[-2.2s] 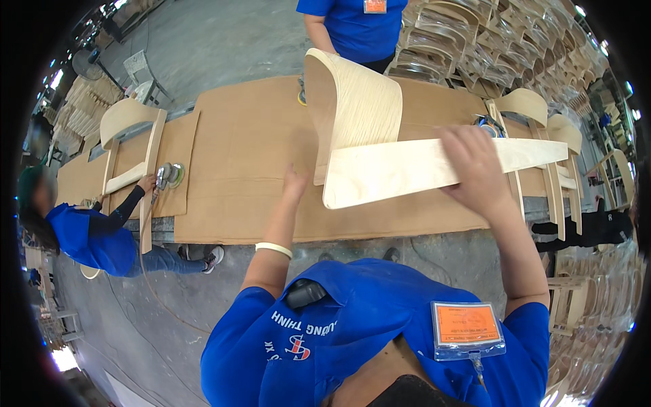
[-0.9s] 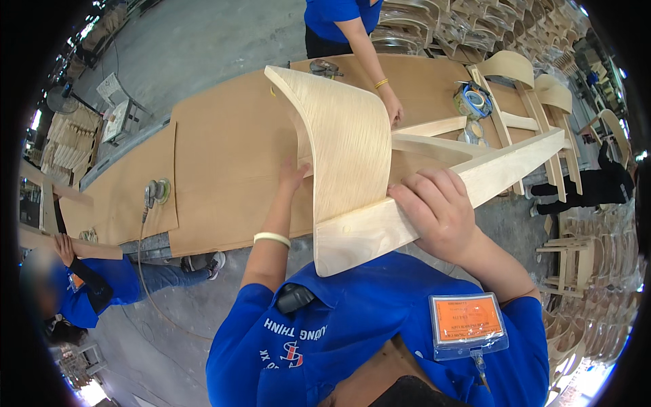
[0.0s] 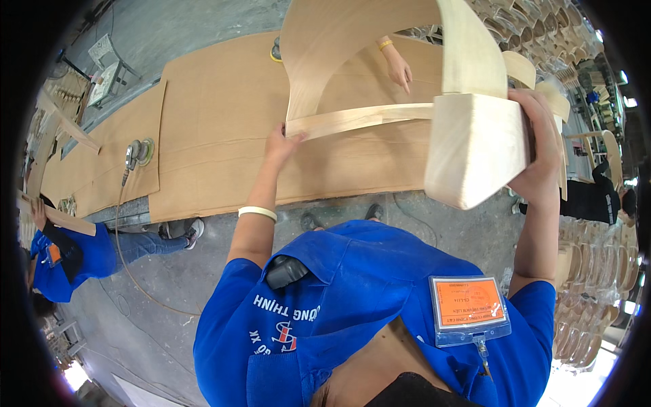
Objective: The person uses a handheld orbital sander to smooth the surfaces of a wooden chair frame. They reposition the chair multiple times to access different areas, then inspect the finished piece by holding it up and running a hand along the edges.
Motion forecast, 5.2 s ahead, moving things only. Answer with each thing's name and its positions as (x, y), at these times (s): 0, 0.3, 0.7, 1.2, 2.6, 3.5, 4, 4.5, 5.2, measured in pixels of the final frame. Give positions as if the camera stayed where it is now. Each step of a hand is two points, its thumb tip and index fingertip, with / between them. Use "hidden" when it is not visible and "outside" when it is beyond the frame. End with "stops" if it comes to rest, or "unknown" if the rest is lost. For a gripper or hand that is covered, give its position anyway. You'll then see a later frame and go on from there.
light wooden chair frame with curved backrest: (376, 61) outside hidden outside outside outside (538, 25) outside outside
left hand: (305, 135)/(287, 126) (266, 111)/(249, 101) (88, 83)/(67, 86) unknown
right hand: (487, 139)/(510, 91) (538, 148)/(582, 107) (571, 128)/(596, 107) (532, 104)/(546, 91) (458, 141)/(469, 116) (554, 185)/(542, 129) (553, 138)/(538, 101) (450, 167)/(451, 159) (429, 190)/(429, 179)

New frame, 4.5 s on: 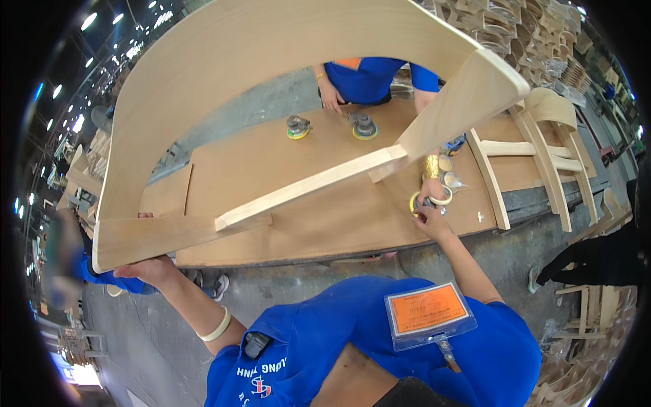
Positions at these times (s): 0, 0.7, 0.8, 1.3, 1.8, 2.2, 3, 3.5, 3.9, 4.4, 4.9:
light wooden chair frame with curved backrest: (270, 61) (256, 69) (258, 64) (250, 72) (258, 71) (281, 62) (260, 54) (190, 80) (150, 112) (114, 159) (101, 185)
left hand: (114, 278)/(121, 214) (113, 276)/(119, 214) (115, 276)/(119, 215) (131, 295)/(128, 231) (131, 302)/(123, 240) (129, 303)/(120, 239) (118, 240)/(122, 203) (96, 246)/(104, 210) (93, 239)/(94, 254) (232, 200)/(226, 181) (207, 224)/(210, 215)
right hand: (414, 220)/(415, 213) (394, 248)/(396, 237) (401, 219)/(406, 207) (468, 115)/(469, 91) (466, 120)/(472, 101) (462, 125)/(469, 107) (430, 80)/(433, 69) (319, 65)/(352, 10) (270, 196)/(279, 112) (251, 251)/(239, 172) (301, 261)/(299, 224)

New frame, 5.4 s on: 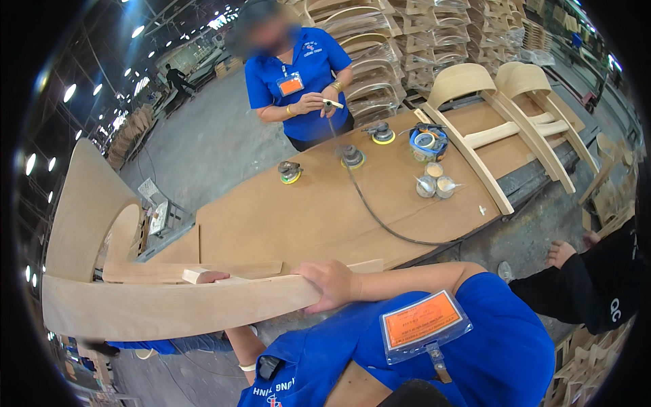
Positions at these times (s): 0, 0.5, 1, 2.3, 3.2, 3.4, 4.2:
light wooden chair frame with curved backrest: (112, 254) (116, 254) (120, 257) (124, 212) (128, 202) (130, 199) (111, 204)
left hand: (222, 277)/(221, 276) (232, 288)/(226, 284) (212, 289)/(212, 279) (129, 328)/(120, 309) (126, 318)/(112, 294) (124, 314)/(123, 295) (125, 311)/(122, 298)
right hand: (304, 308)/(294, 274) (313, 321)/(293, 288) (310, 338)/(278, 299) (356, 321)/(356, 320) (358, 320)/(363, 319) (358, 319)/(363, 319) (348, 317)/(354, 314)

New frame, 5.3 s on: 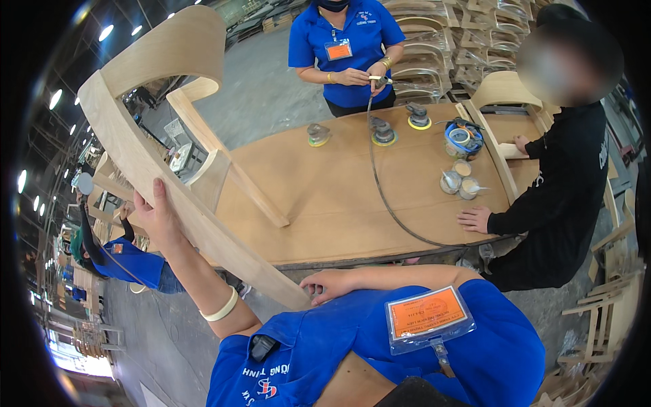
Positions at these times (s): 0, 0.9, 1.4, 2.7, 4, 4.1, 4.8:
light wooden chair frame with curved backrest: (153, 112) (146, 119) (147, 115) (134, 135) (135, 136) (135, 132) (131, 136)
left hand: (154, 178)/(146, 176) (147, 199)/(140, 197) (148, 197)/(141, 194) (144, 213)/(138, 209) (142, 218)/(135, 211) (141, 217)/(134, 211) (143, 221)/(134, 217)
right hand: (314, 305)/(300, 288) (312, 304)/(307, 293) (313, 304)/(307, 292) (315, 307)/(314, 295) stops

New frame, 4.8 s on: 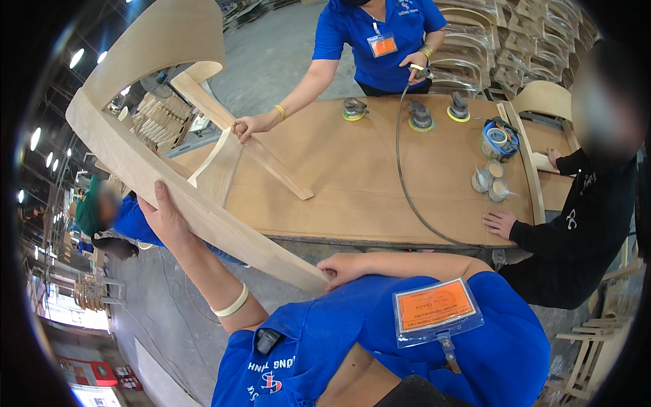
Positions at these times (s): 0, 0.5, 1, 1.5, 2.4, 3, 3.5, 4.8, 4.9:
light wooden chair frame with curved backrest: (153, 86) (147, 95) (148, 92) (176, 78) (186, 69) (188, 87) (194, 88) (220, 81) (220, 79)
left hand: (156, 180)/(147, 175) (147, 195)/(140, 190) (148, 195)/(143, 189) (153, 178)/(145, 173) (132, 183)/(139, 169) (150, 180)/(134, 176) (150, 181)/(135, 176) (158, 154)/(147, 146) (158, 154)/(146, 146)
right hand: (327, 291)/(327, 277) (327, 289)/(329, 275) (326, 291)/(325, 278) (320, 292)/(316, 277) (333, 281)/(331, 270) (331, 281)/(329, 271) (308, 126)/(312, 88) (259, 26)/outside unknown

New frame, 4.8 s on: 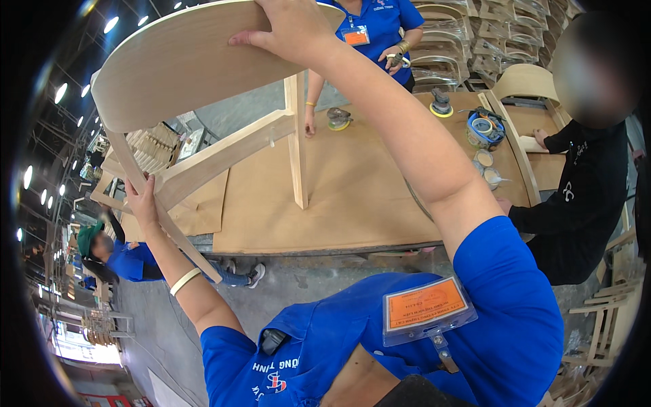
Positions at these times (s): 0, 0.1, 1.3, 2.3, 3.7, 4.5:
light wooden chair frame with curved backrest: (203, 97) (204, 96) (201, 93) (193, 100) (201, 90) (188, 108)
left hand: (149, 176)/(138, 169) (150, 175)/(138, 169) (149, 174)/(136, 169) (150, 178)/(133, 173) (155, 178)/(137, 177) (272, 130)/(242, 130)

